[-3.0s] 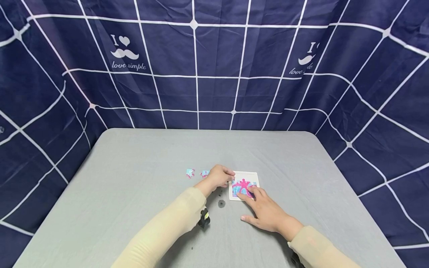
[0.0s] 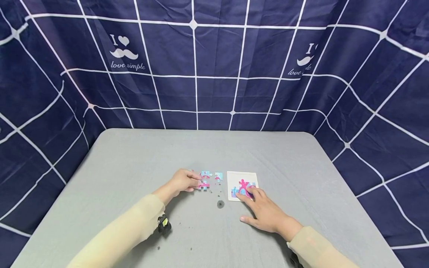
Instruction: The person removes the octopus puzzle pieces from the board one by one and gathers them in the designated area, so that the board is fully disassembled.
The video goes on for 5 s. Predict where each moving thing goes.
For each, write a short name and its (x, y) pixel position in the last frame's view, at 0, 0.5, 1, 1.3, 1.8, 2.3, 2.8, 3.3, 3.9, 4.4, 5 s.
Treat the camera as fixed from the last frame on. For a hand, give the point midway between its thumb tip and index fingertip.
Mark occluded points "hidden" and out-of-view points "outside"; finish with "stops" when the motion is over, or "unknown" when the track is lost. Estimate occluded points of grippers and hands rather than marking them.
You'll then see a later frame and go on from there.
blue puzzle piece with pink tentacle: (203, 185) (194, 186) (190, 187) stops
left hand: (207, 183) (197, 184) (193, 184) (192, 183) (189, 183) (192, 181) (201, 181) (212, 181) (225, 180) (236, 180) (243, 181)

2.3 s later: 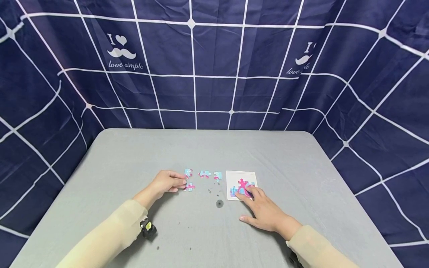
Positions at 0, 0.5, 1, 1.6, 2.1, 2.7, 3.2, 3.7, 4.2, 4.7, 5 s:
left hand: (192, 181) (200, 181) (212, 181) (224, 179) (235, 179) (242, 181) (244, 181) stops

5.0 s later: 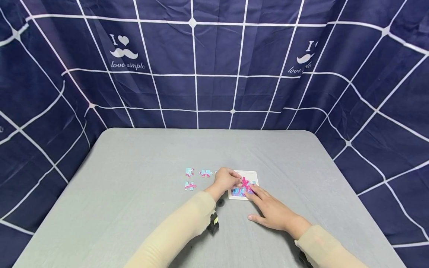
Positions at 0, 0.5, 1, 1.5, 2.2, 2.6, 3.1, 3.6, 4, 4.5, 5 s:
pink octopus body puzzle piece: (245, 182) (242, 182) (235, 181) (218, 176) (206, 179) (205, 184) stops
left hand: (248, 181) (245, 182) (239, 180) (220, 174) (209, 179) (208, 183) (208, 184) (206, 183) (208, 184) (216, 184) (228, 182)

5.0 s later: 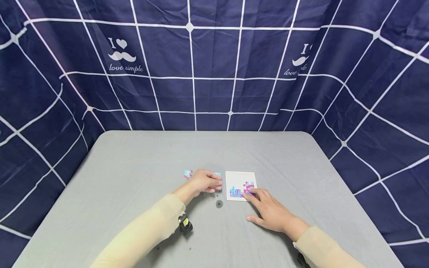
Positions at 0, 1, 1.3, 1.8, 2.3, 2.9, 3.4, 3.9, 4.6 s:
left hand: (227, 183) (248, 182) (250, 184) stops

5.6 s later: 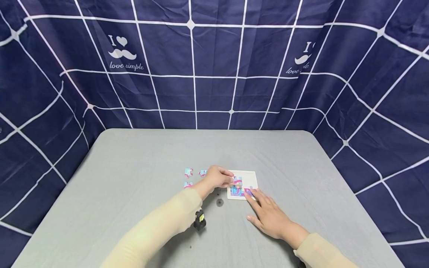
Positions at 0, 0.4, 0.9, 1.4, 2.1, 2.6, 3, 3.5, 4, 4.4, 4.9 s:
blue puzzle piece with pink stripe: (237, 182) (228, 182) (221, 188) stops
left hand: (240, 180) (231, 180) (224, 186) (223, 187) (223, 185) (234, 185) (239, 185) stops

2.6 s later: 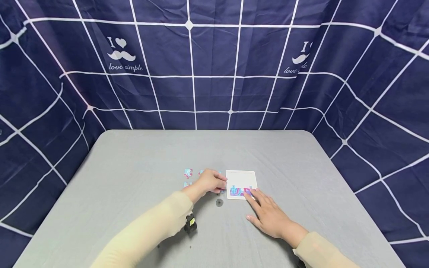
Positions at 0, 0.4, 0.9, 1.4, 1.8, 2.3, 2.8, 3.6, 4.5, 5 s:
blue and purple corner puzzle piece: (233, 191) (233, 191) (233, 191) (234, 191) (235, 191) (235, 191) (234, 191) (233, 188) (219, 189) (207, 191)
left hand: (234, 185) (238, 185) (240, 185) (240, 186) (240, 185) (239, 187) (240, 189) (238, 186) (224, 186) (212, 187)

